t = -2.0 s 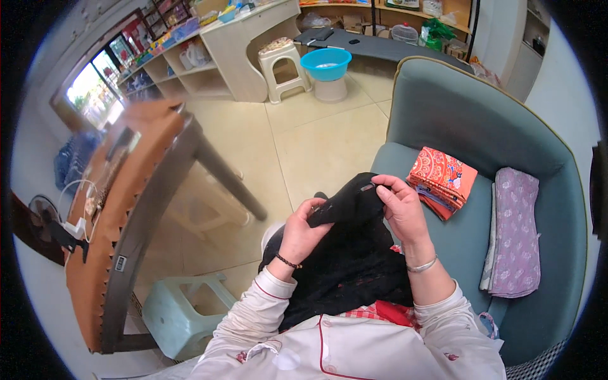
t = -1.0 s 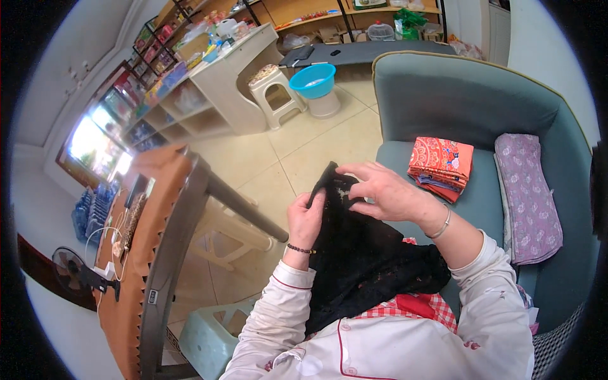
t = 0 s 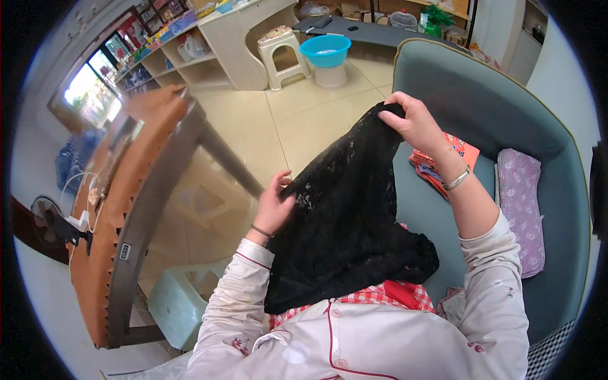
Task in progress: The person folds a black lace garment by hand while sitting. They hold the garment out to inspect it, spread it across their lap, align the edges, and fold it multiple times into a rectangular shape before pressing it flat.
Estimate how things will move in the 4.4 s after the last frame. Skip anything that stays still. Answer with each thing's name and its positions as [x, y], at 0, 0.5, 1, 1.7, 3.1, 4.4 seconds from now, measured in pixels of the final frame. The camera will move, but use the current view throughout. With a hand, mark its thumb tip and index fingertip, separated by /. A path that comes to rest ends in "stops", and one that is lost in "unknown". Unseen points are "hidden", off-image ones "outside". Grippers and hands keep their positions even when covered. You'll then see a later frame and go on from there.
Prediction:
black lace garment: [342, 220] [354, 194] [338, 227] [328, 237] [321, 239] [336, 234]
left hand: [294, 197]/[291, 173] [363, 230]/[355, 200] [303, 277]/[303, 264] [285, 297]/[286, 285] [226, 261]/[226, 256] [307, 226]/[305, 228]
right hand: [380, 117]/[385, 112] [379, 114]/[384, 110] [398, 120]/[401, 120] [406, 120]/[406, 119] [418, 144]/[419, 141] [415, 154]/[416, 149]

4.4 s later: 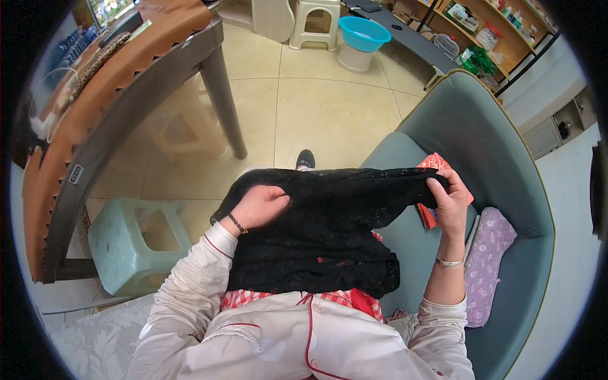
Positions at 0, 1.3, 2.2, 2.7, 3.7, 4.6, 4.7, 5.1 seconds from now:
black lace garment: [319, 224] [324, 235] [312, 233] [305, 230] [305, 232] [311, 230] [310, 231] [309, 224]
left hand: [288, 202]/[284, 204] [342, 197]/[350, 189] [265, 208]/[269, 188] [223, 203]/[223, 196] [234, 247]/[235, 238] [231, 233]/[234, 226] [232, 227]/[236, 221] [189, 201]/[194, 188]
right hand: [431, 179]/[433, 175] [397, 176]/[375, 179] [408, 201]/[407, 192] [418, 202]/[416, 194] [420, 197]/[418, 190] [426, 195]/[422, 188] [421, 192]/[419, 185] [437, 195]/[432, 185]

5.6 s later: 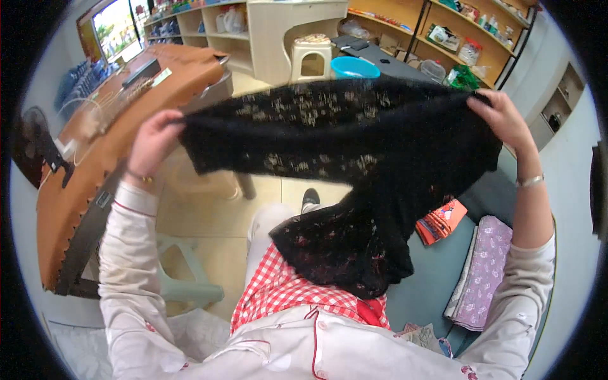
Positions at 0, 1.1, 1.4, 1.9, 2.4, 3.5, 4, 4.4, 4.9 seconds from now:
black lace garment: [380, 161] [410, 95] [411, 78] [366, 275] [403, 155] [367, 46] [339, 285] [335, 273] [335, 265]
left hand: [179, 126]/[182, 119] [150, 30]/[154, 30] [155, 30]/[160, 28] [82, 214]/[88, 229] [141, 92]/[146, 83] [150, 30]/[154, 26] [121, 259]/[121, 259] [171, 257]/[170, 252] [210, 252]/[211, 251]
right hand: [469, 103]/[469, 110] [484, 53]/[478, 51] [486, 30]/[480, 21] [489, 275]/[489, 255] [490, 130]/[489, 122] [441, 7]/outside [414, 327]/[410, 319] [388, 333]/[398, 326] [402, 316]/[400, 301]

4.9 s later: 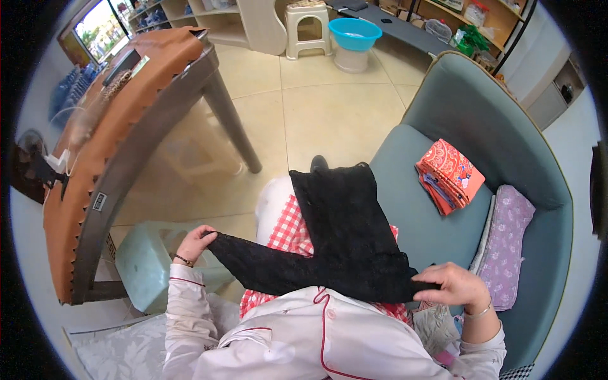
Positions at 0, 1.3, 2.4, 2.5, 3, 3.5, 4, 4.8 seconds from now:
black lace garment: [344, 242] [368, 247] [372, 257] [373, 250] [345, 220] [349, 224] [349, 225] [348, 219]
left hand: [215, 235]/[216, 234] [351, 143]/[346, 136] [384, 254]/[388, 241] [378, 259]/[385, 249] [364, 279]/[386, 270] [345, 285]/[364, 275] [341, 280]/[338, 278] [331, 281]/[340, 271]
right hand: [417, 301]/[414, 283] [399, 347]/[386, 331] [404, 341]/[398, 325] [406, 341]/[398, 327] [352, 238]/[362, 224] [392, 223]/[392, 212] [385, 274]/[394, 244] [379, 275]/[366, 257]

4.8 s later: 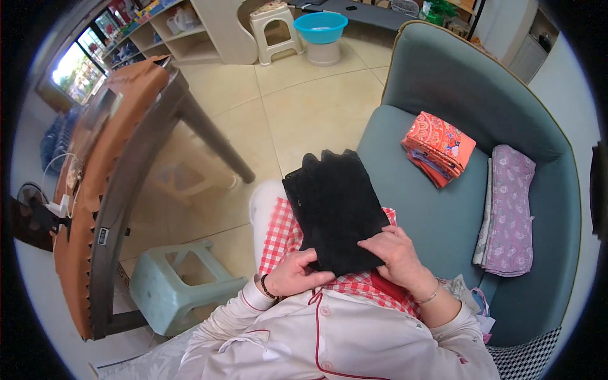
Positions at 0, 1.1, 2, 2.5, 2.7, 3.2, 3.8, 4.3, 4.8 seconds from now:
black lace garment: [336, 211] [338, 219] [338, 213] [338, 213] [339, 215] [336, 214] [336, 211] [333, 152] [339, 224]
left hand: [330, 275]/[338, 263] [308, 271]/[311, 258] [303, 227]/[298, 223] [305, 234]/[307, 231] [306, 238]/[307, 232] [305, 261]/[298, 227] [317, 261]/[307, 224] [281, 145]/[284, 120] [297, 283]/[307, 266]
right hand: [380, 261]/[362, 246] [374, 277]/[370, 251] [385, 214]/[382, 213] [386, 231]/[385, 223] [392, 224]/[388, 220] [382, 262]/[381, 231] [366, 258]/[367, 226] [383, 142]/[377, 129] [393, 274]/[380, 263]

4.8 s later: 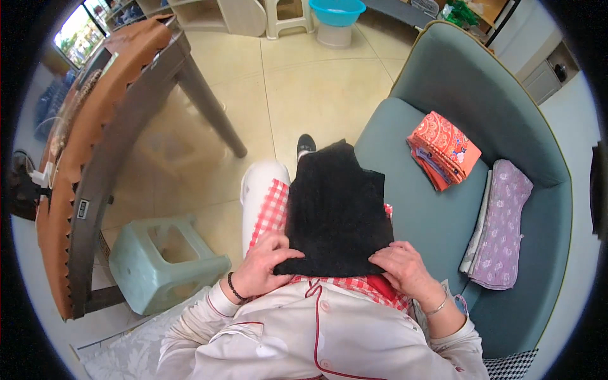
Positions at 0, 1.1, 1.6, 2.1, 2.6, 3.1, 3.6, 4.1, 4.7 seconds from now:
black lace garment: [337, 215] [343, 204] [341, 206] [341, 201] [341, 204] [343, 204] [342, 191] [343, 203] [338, 196]
left hand: [287, 273]/[300, 256] [304, 222]/[300, 202] [307, 243]/[310, 223] [307, 238]/[304, 239] [303, 237]/[305, 234] [306, 234]/[307, 218] [343, 230]/[351, 203] [309, 214]/[294, 188] [315, 203]/[297, 188]
right hand: [386, 272]/[375, 260] [403, 215]/[393, 215] [400, 215]/[397, 209] [346, 248]/[339, 223] [389, 210]/[396, 206] [395, 212]/[401, 198] [352, 228]/[352, 205] [401, 211]/[409, 200] [361, 251]/[353, 224]

